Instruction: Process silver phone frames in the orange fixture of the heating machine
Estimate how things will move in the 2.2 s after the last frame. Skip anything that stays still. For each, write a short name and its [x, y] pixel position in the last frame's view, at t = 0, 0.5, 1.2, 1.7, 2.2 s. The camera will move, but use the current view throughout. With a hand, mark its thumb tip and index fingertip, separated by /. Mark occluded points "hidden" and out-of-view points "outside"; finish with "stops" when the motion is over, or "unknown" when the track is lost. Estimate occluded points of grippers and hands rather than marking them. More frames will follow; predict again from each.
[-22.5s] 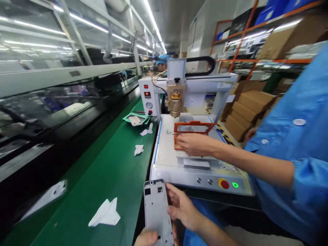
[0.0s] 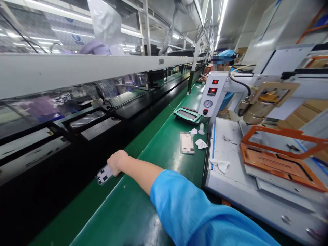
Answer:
silver phone frame: [187, 143] [187, 143] [172, 165] [191, 202] [229, 209]
right hand: [116, 173]/[114, 166] [197, 142]/[182, 134] [178, 173]/[169, 154] [204, 209]/[189, 175] [253, 231]/[230, 188]

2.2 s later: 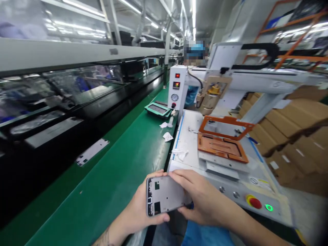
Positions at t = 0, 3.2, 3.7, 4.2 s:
silver phone frame: [168, 194] [226, 145] stops
white wiping cloth: [180, 154] [207, 120] [193, 125] [180, 131]
left hand: [167, 222]/[160, 176] [203, 120]/[204, 118] unknown

